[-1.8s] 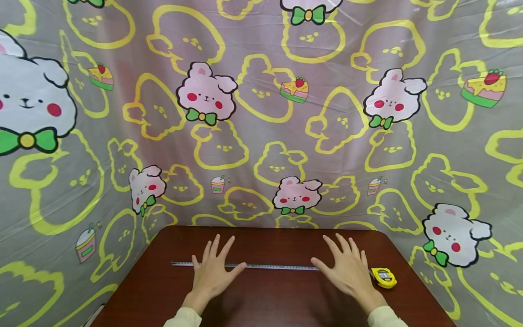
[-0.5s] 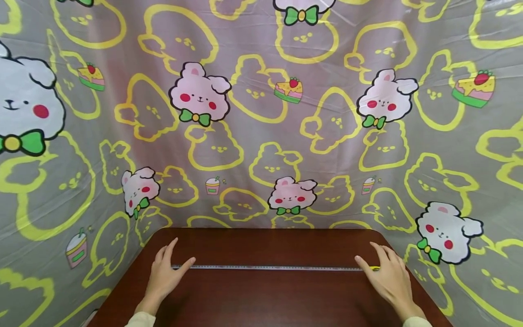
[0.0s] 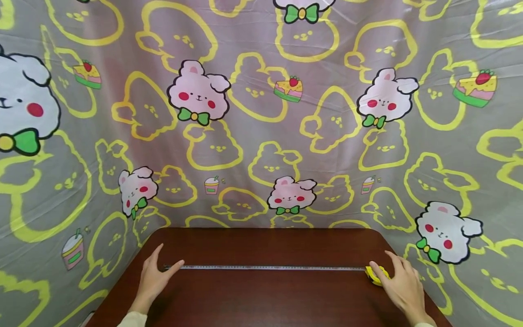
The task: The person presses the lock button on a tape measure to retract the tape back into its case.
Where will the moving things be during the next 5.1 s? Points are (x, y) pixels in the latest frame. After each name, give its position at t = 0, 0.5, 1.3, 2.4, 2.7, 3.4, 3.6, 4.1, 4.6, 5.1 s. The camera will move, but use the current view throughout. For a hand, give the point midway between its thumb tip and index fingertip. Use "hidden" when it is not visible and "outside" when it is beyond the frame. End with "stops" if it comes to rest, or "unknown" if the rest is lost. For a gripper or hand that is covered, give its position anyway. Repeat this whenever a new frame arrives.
yellow tape measure: (377, 275) (377, 275) (378, 273) (378, 272) (379, 272) (384, 265) (385, 263) (389, 255) (395, 246) (403, 235)
left hand: (170, 253) (165, 260) (169, 269) (167, 267) (167, 266) (165, 259) (163, 255) (161, 247) (157, 238) (155, 228)
right hand: (380, 259) (388, 267) (379, 273) (377, 272) (379, 272) (384, 264) (385, 261) (387, 252) (390, 243) (397, 232)

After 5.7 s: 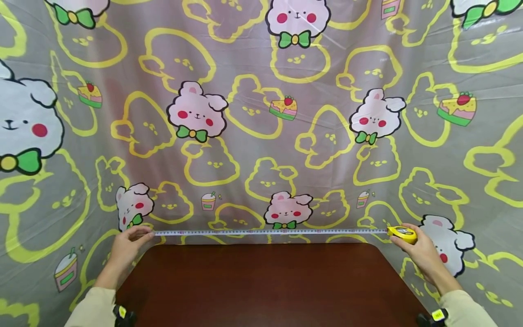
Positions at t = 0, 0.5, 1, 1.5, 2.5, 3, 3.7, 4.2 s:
yellow tape measure: (403, 234) (404, 229) (405, 229) (403, 230) (389, 232) (382, 235) (376, 236) (372, 237)
left hand: (152, 231) (149, 226) (147, 228) (151, 227) (158, 229) (164, 231) (174, 230) (177, 232)
right hand: (398, 231) (398, 226) (400, 227) (398, 227) (383, 230) (377, 232) (370, 234) (365, 235)

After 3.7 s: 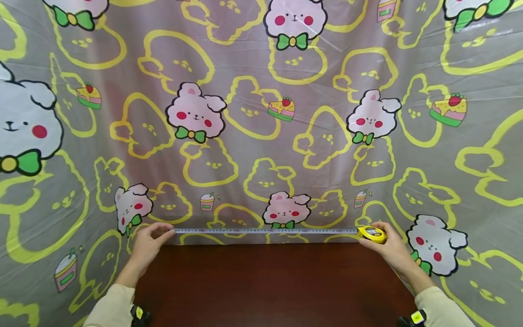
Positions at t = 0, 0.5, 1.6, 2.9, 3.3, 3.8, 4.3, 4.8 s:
yellow tape measure: (373, 234) (368, 235) (358, 237) (350, 240) (346, 242) (341, 244) (337, 244) (335, 245)
left hand: (173, 230) (177, 232) (185, 234) (195, 238) (197, 239) (200, 239) (204, 241) (208, 241)
right hand: (367, 233) (362, 233) (352, 235) (344, 240) (340, 241) (334, 243) (331, 243) (328, 244)

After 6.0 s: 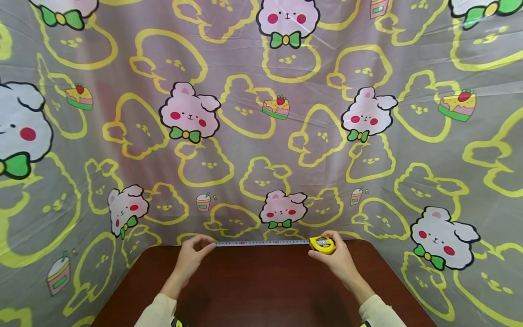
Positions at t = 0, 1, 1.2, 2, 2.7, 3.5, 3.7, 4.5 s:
yellow tape measure: (323, 245) (315, 245) (312, 246) (307, 247) (301, 247) (295, 249) (294, 250) (288, 252)
left hand: (214, 244) (222, 245) (224, 244) (232, 246) (238, 246) (247, 248) (249, 248) (255, 249)
right hand: (315, 245) (307, 246) (305, 246) (300, 247) (294, 248) (289, 250) (287, 250) (281, 252)

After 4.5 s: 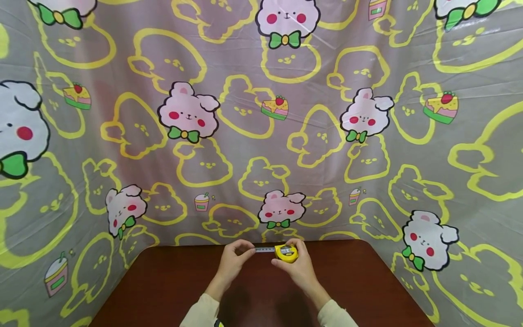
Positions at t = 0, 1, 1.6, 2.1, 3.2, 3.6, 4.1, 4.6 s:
yellow tape measure: (287, 253) (280, 253) (279, 254) (276, 254) (281, 268) (280, 279) (277, 292) (277, 293)
left hand: (254, 250) (265, 247) (265, 248) (265, 248) (259, 248) (257, 251) (255, 253) (255, 257)
right hand: (280, 252) (273, 253) (272, 253) (269, 253) (273, 268) (273, 281) (271, 294) (268, 295)

